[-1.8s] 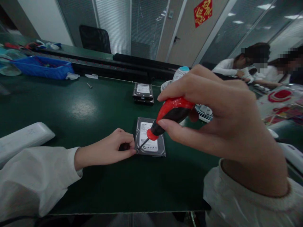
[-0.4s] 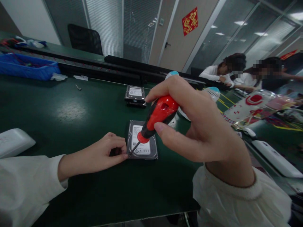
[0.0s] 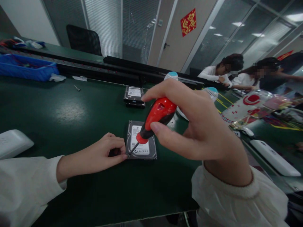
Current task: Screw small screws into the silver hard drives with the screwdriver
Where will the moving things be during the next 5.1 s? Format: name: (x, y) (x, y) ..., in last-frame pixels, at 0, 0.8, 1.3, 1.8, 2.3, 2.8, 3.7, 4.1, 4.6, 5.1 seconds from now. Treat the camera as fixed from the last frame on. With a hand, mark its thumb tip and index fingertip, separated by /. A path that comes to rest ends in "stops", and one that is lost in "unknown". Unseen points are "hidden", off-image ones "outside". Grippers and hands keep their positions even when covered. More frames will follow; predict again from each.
right hand: (152, 124)/(146, 107) (153, 124)/(147, 109) (150, 123)/(150, 112) (154, 125)/(148, 112) (156, 123)/(148, 111) (156, 121)/(146, 110) (154, 119)/(151, 110) (153, 123)/(152, 112) (155, 122)/(153, 112) (153, 123)/(154, 115)

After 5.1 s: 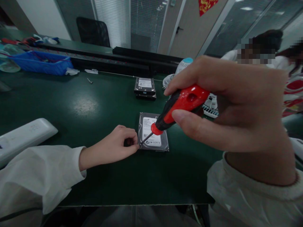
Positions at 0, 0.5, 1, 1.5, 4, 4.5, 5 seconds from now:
left hand: (139, 145)/(134, 149) (140, 145)/(134, 149) (140, 145)/(133, 150) (140, 145)/(134, 149) (137, 146)/(138, 144) (137, 143)/(138, 146) (137, 144)/(139, 146)
right hand: (173, 110)/(173, 102) (174, 111)/(177, 104) (185, 108)/(180, 105) unknown

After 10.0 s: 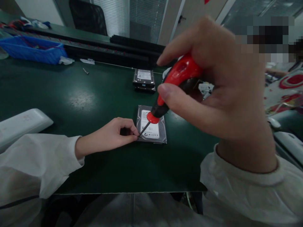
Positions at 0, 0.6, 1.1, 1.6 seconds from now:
right hand: (162, 90)/(160, 78) (161, 89)/(152, 71) (161, 88)/(153, 73) (168, 91)/(149, 64)

